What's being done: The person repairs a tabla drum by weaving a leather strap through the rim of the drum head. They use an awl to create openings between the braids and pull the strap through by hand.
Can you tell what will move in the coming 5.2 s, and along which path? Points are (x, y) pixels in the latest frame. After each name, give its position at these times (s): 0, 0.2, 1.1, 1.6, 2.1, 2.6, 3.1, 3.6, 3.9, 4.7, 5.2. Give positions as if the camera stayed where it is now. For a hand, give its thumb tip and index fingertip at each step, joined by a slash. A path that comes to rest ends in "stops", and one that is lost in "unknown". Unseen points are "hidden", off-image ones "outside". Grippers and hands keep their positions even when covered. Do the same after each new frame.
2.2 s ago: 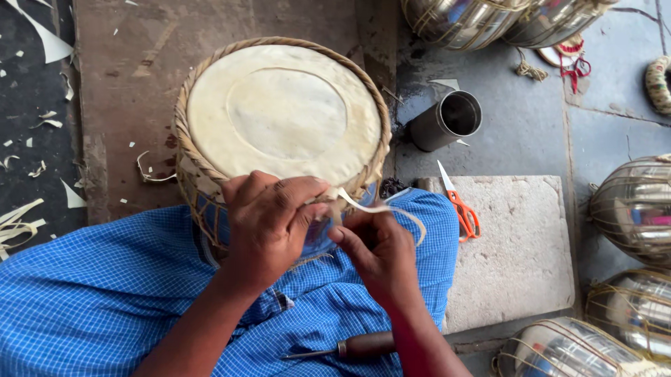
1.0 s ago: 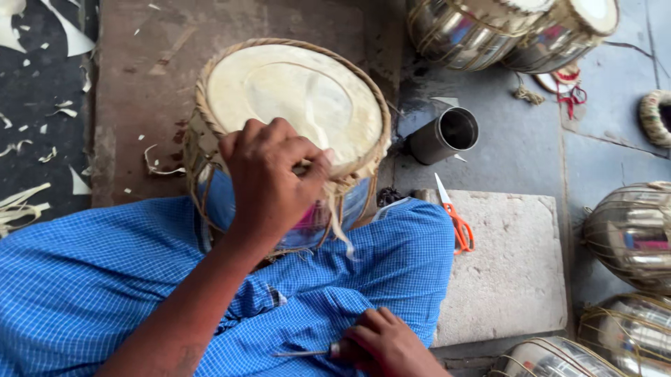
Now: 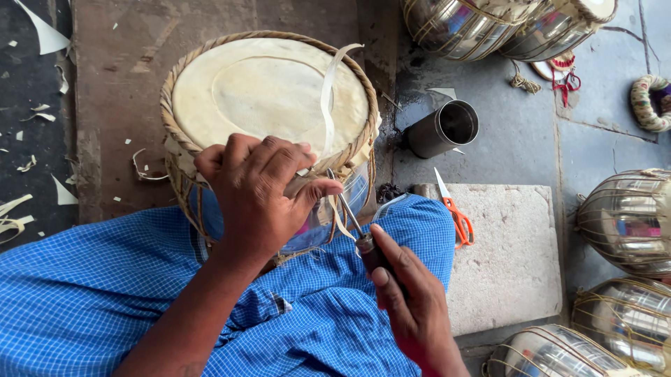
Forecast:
tabla drum with cream head and braided rim: (269, 128) (276, 130) (273, 162) (268, 164) stops
wooden-handled awl: (369, 251) (369, 256) (337, 310) (332, 316) stops
cream leather strap: (328, 110) (328, 110) (352, 290) (325, 291) (302, 237) (289, 233) stops
left hand: (345, 185)/(310, 159) (350, 187)/(318, 164) (307, 255)/(301, 252) (300, 260)/(304, 253) (312, 256)/(300, 246) (310, 241)/(297, 239) (314, 242)/(297, 242) (312, 241)/(297, 243) (315, 241)/(299, 243) (312, 239)/(292, 241) (314, 245)/(299, 245)
right hand: (376, 272)/(378, 230) (384, 278)/(380, 236) (341, 321)/(356, 287) (347, 301)/(338, 301) (333, 253)/(318, 226) (343, 243)/(335, 218) (349, 238)/(340, 221) (345, 238)/(336, 223) (342, 239)/(335, 224) (340, 239)/(331, 226) (326, 244)/(324, 217)

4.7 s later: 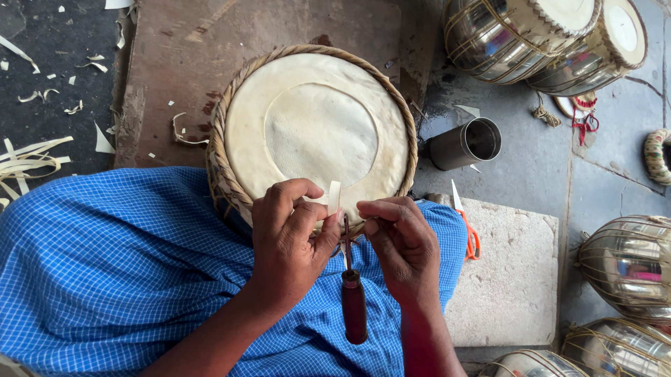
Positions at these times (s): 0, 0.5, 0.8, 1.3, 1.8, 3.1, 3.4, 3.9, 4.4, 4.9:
tabla drum with cream head and braided rim: (312, 140) (311, 141) (312, 139) (310, 126) (317, 140) (323, 129) stops
wooden-handled awl: (352, 292) (352, 292) (352, 292) (385, 323) (374, 249) (457, 263) (360, 251) (512, 163) (487, 149) (557, 163)
cream leather strap: (334, 200) (336, 202) (340, 216) (359, 239) (350, 227) (338, 244) stops
left hand: (343, 218)/(327, 215) (345, 224)/(331, 220) (351, 234)/(342, 222) (350, 201)/(348, 191) (340, 230)/(345, 221) (321, 237)/(326, 202) (324, 222)/(326, 180) (254, 170)/(241, 144) (155, 139)/(183, 131) (321, 202)/(320, 174)
right hand: (368, 224)/(362, 210) (354, 227)/(357, 200) (367, 225)/(378, 195) (373, 334)/(376, 314) (345, 241)/(353, 246) (446, 268)/(445, 258) (341, 238)/(348, 235) (511, 175)/(529, 163) (475, 146)/(492, 128) (592, 169)/(606, 160)

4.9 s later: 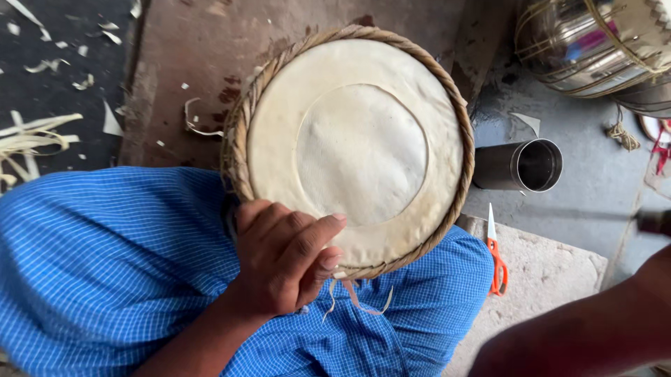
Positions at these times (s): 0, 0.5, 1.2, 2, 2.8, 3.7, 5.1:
tabla drum with cream head and braided rim: (349, 153) (343, 152) (345, 152) (343, 147) (339, 143) (353, 138) (353, 138)
wooden-handled awl: (642, 220) (470, 231) (348, 177) (360, 197) (400, 213) (405, 184) (405, 184)
cream leather strap: (354, 299) (354, 299) (354, 299) (354, 299) (354, 299) (330, 264) (354, 268)
left hand: (337, 251)/(341, 212) (345, 274)/(351, 229) (333, 240)/(334, 209) (335, 209)/(335, 194) (343, 198)/(338, 187) (308, 237)/(302, 234) (320, 248)/(322, 248)
right hand: outside (602, 257)/(563, 236) (390, 165)/(397, 192) (399, 89)/(389, 107) (523, 148)/(505, 166) (316, 297)/(312, 292) (382, 272)/(392, 256)

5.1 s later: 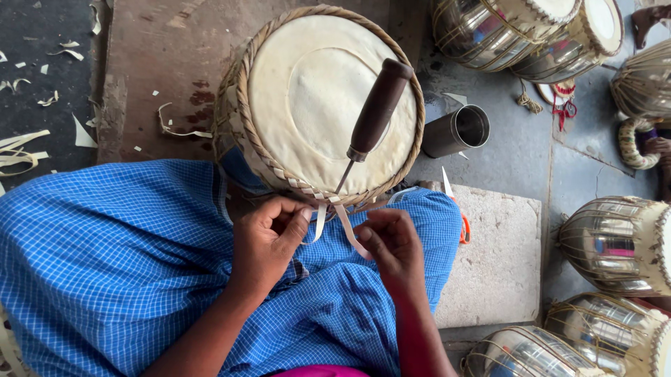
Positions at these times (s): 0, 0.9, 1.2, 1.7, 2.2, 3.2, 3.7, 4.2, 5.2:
cream leather strap: (341, 224) (339, 227) (338, 229) (339, 230) (340, 227) (338, 229) (337, 229) (337, 231) (349, 238)
left hand: (309, 211)/(310, 214) (313, 216)/(313, 215) (321, 219)/(316, 216) (310, 216)/(307, 214) (316, 214)/(315, 212) (317, 222)/(314, 220) (315, 218)/(316, 215) (321, 216)/(320, 213) (326, 219)/(318, 213)
right hand: (364, 231)/(370, 216) (350, 242)/(349, 235) (352, 243)/(351, 236) (354, 244)/(354, 236) (360, 241)/(358, 233) (354, 244)/(352, 236) (353, 245)/(351, 237) (334, 234)/(340, 222) (360, 227)/(348, 228)

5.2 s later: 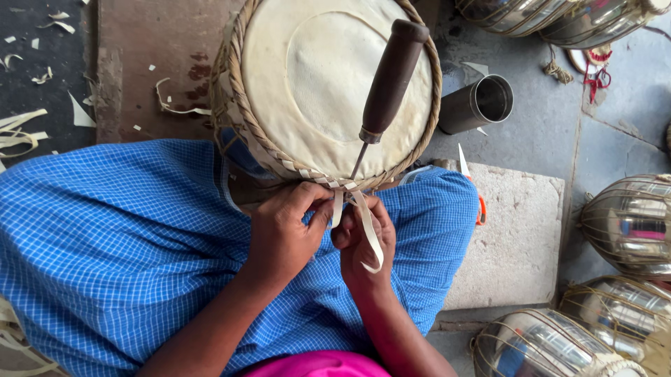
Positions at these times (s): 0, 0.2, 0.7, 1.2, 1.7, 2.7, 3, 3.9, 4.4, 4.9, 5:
tabla drum with cream head and braided rim: (327, 92) (327, 92) (327, 82) (335, 83) (333, 77) (335, 81) (335, 87) (343, 76) (328, 81) (335, 84) (340, 80)
wooden-handled awl: (388, 94) (388, 94) (383, 80) (370, 302) (350, 275) (350, 275) (350, 275) (337, 278) (599, 127) (494, 109) (519, 106)
cream leather strap: (359, 220) (361, 220) (337, 211) (371, 218) (358, 171) (387, 183) (370, 204) stops
left hand: (334, 200)/(325, 194) (333, 196)/(322, 190) (339, 204)/(357, 190) (338, 197)/(361, 183) (332, 197)/(336, 176) (346, 205)/(345, 183) (345, 196)/(342, 183) (341, 179)/(333, 150) (328, 196)/(322, 177) (331, 198)/(327, 183) (335, 195)/(332, 178)
right hand: (370, 208)/(357, 209) (375, 205)/(365, 209) (356, 79)/(386, 42) (388, 317)/(356, 284) (347, 182)/(358, 174) (400, 193)/(405, 182) (372, 214)/(371, 213) (337, 282)/(322, 269) (556, 132)/(595, 126) (493, 107)/(504, 92) (524, 105)/(535, 90)

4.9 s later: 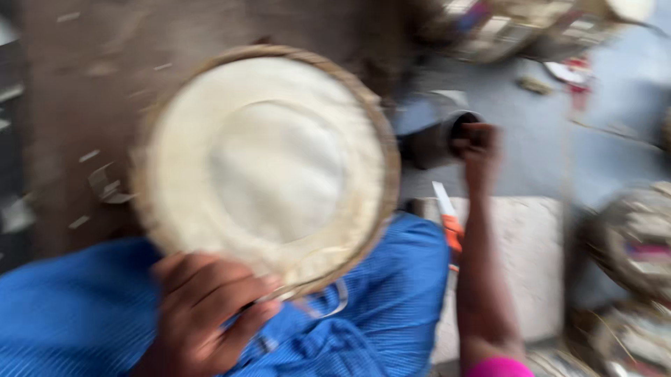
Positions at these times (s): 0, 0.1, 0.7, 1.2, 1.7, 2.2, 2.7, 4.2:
tabla drum with cream head and braided rim: (267, 173) (274, 171) (275, 170) (273, 173) (268, 171) (275, 158) (275, 144) (273, 149)
wooden-handled awl: (470, 138) (496, 133) (502, 247) (387, 259) (262, 210) (258, 233) stops
cream leather strap: (325, 310) (325, 310) (325, 310) (325, 310) (325, 310) (325, 310) (314, 271) (276, 281)
left hand: (277, 301)/(271, 285) (279, 300)/(274, 281) (301, 318)/(299, 283) (310, 294)/(301, 268) (274, 273)/(271, 242) (268, 266)/(270, 236) (310, 270)/(276, 228) (280, 296)/(275, 293)
right hand: (469, 134)/(478, 118) (501, 131)/(510, 114) (584, 226)/(569, 199) (534, 239)/(490, 202) (285, 231)/(267, 227) (332, 266)/(341, 259) (338, 268)/(350, 267) (301, 288)/(294, 290)

